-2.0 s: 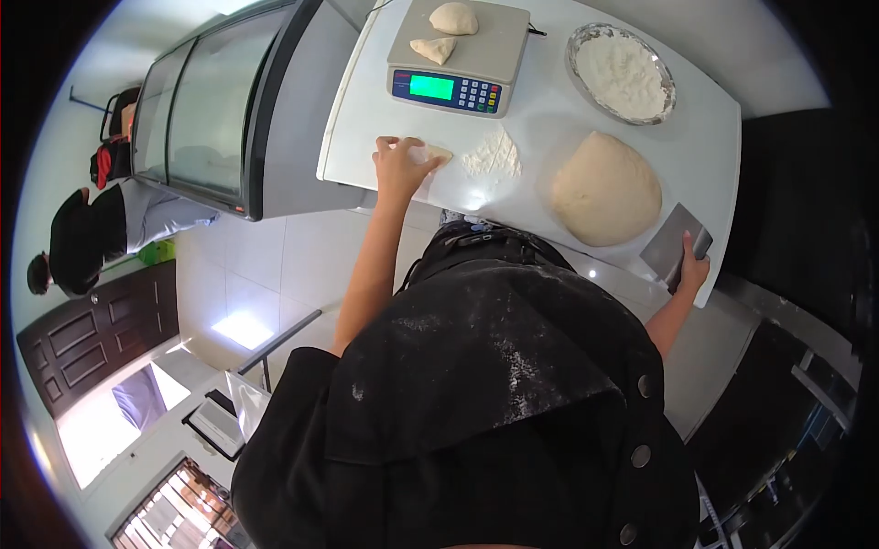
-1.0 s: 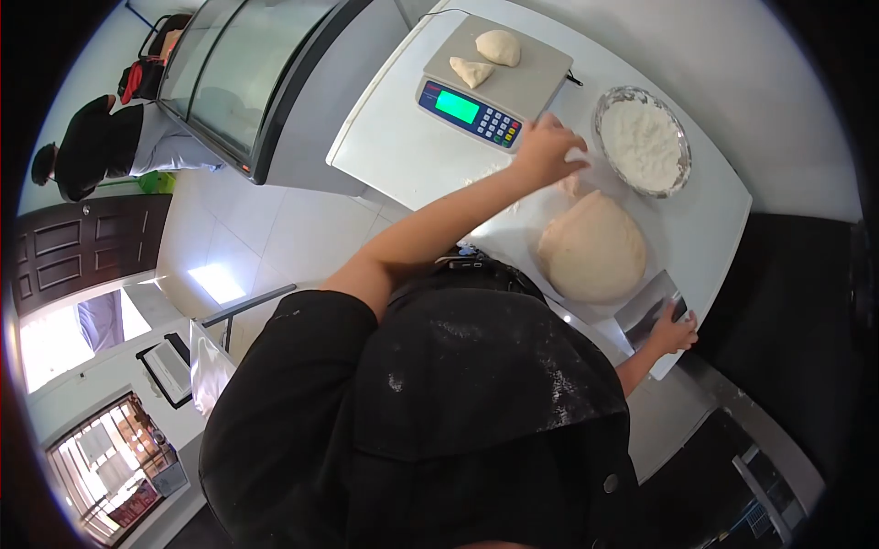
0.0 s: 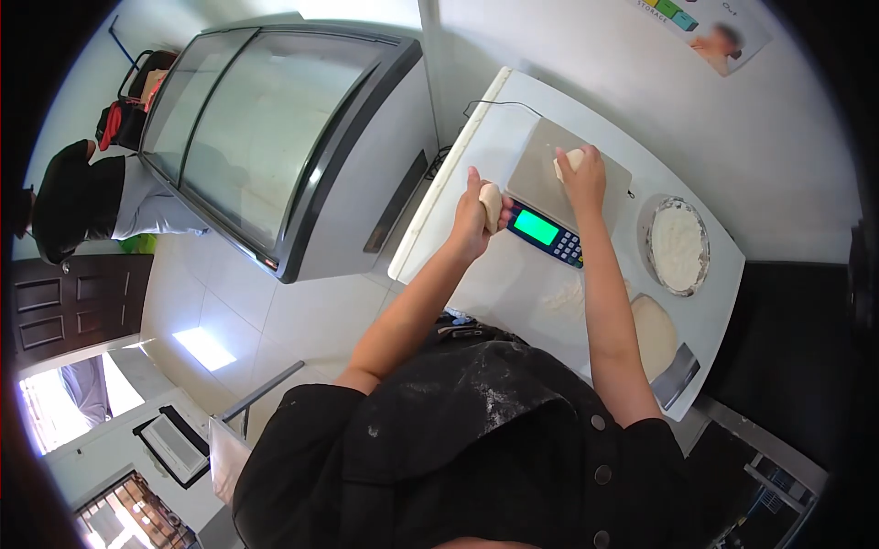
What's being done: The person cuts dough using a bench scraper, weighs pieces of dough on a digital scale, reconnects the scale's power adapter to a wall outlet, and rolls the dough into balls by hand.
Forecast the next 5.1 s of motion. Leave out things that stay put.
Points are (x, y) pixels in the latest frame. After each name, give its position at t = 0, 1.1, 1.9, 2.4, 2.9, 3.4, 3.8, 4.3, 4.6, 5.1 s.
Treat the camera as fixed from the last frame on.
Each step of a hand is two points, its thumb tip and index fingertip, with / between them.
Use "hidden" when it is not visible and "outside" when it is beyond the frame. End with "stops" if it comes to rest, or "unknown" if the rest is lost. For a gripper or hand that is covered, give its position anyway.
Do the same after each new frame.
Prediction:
round dough portion: (570, 165) (570, 274) (560, 304) (564, 318) (522, 303) (535, 314) (545, 307) (595, 330) (622, 341) (633, 321)
left hand: (473, 166)/(502, 193) (574, 255)/(570, 253) (559, 242)/(578, 269) (565, 295)/(567, 287) (538, 287)/(524, 281) (565, 292)/(546, 291) (549, 271)/(547, 280) (580, 239)/(577, 218) (582, 232)/(585, 212) (573, 226)/(578, 211)
right hand: (560, 149)/(580, 152) (609, 273)/(579, 251) (611, 291)/(577, 256) (603, 307)/(575, 290) (565, 298)/(531, 294) (568, 291)/(548, 296) (572, 299)/(552, 283) (603, 334)/(598, 322) (634, 348)/(626, 330) (648, 328)/(635, 311)

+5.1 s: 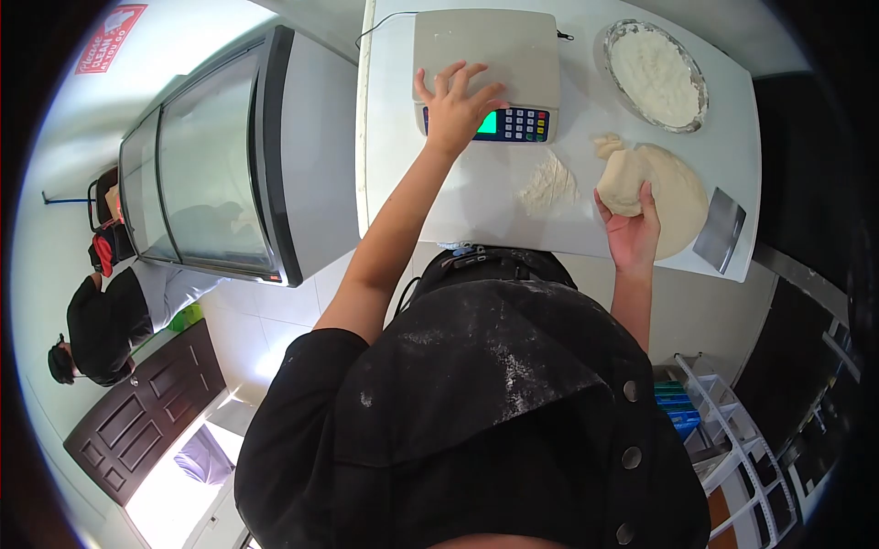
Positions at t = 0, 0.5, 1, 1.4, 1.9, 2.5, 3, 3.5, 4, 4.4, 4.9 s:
round dough portion: (626, 181) (620, 177) (597, 196) (607, 220) (597, 231) (593, 218) (594, 237) (590, 243) (589, 215) (588, 235) (578, 252)
left hand: (503, 101)/(498, 83) (567, 123)/(566, 107) (598, 156)/(600, 171) (605, 178)/(598, 187) (595, 186)/(602, 192) (576, 200)/(585, 196) (576, 190)/(608, 207) (564, 215)/(598, 221) (571, 221)/(569, 215) (571, 190)/(583, 204) (563, 205)/(584, 213)
right hand: (648, 185)/(627, 168) (654, 163)/(623, 152) (630, 163)/(606, 162) (643, 185)/(613, 178) (645, 183)/(579, 166) (608, 179)/(571, 179) (634, 198)/(607, 171) (640, 180)/(582, 151) (621, 186)/(588, 181) (628, 190)/(597, 186) (628, 183)/(562, 170)

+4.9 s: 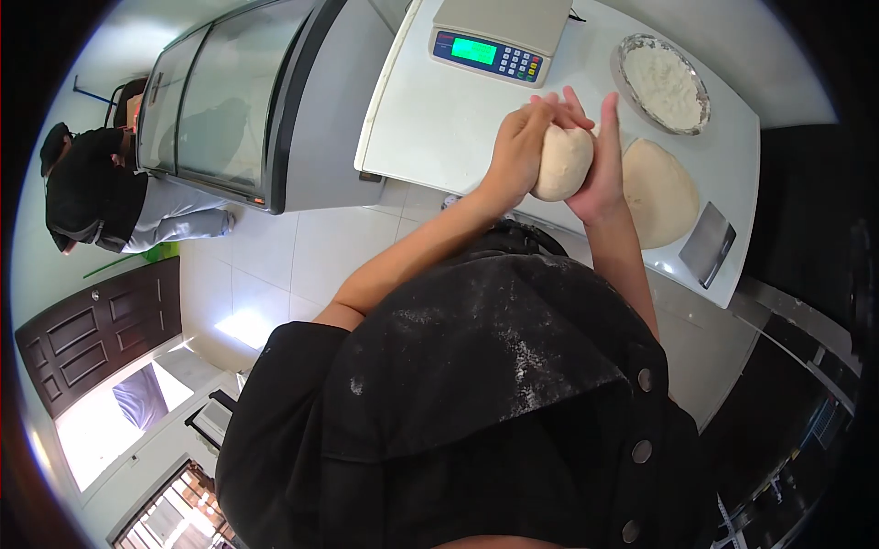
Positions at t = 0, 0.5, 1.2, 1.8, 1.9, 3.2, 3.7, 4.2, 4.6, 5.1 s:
round dough portion: (563, 162) (566, 150) (563, 177) (517, 184) (509, 173) (485, 152) (506, 146) (577, 131) (575, 144) (567, 133)
left hand: (552, 100)/(572, 121) (543, 96)/(555, 119) (565, 125)/(577, 129) (502, 149)/(521, 162) (492, 135)/(509, 147) (466, 125)/(483, 127) (491, 116)/(507, 122) (584, 114)/(577, 115) (595, 134)/(588, 130) (560, 101)/(580, 116)
right hand: (614, 102)/(557, 94) (589, 133)/(551, 121) (601, 143)/(555, 131) (579, 173)/(563, 167) (584, 181)/(574, 171) (515, 171)/(529, 135) (546, 166)/(564, 137) (622, 194)/(636, 176) (628, 192)/(639, 174) (571, 159)/(584, 121)

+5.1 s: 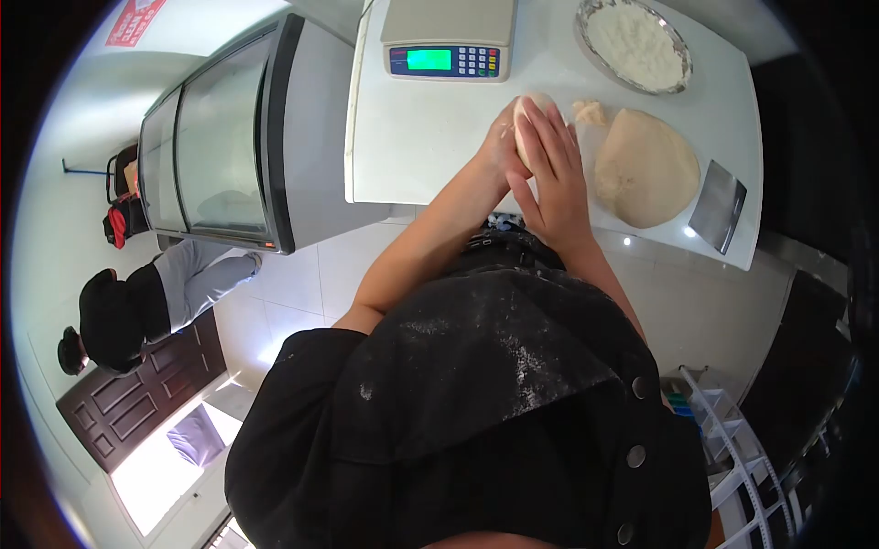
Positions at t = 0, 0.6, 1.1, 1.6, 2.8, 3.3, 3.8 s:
round dough portion: (529, 133) (502, 135) (481, 140) (457, 147) (505, 131) (471, 126) (474, 120)
left hand: (518, 97)/(543, 107) (487, 107)/(516, 106) (418, 102)/(450, 94) (387, 105)/(416, 103) (486, 98)/(500, 105) (465, 103)/(480, 117) (458, 97)/(489, 109)
right hand: (533, 165)/(538, 121) (490, 157)/(473, 118) (423, 156)/(401, 120) (470, 120)/(444, 116) (486, 146)/(520, 119) (467, 115)/(477, 89) (467, 125)/(508, 91)

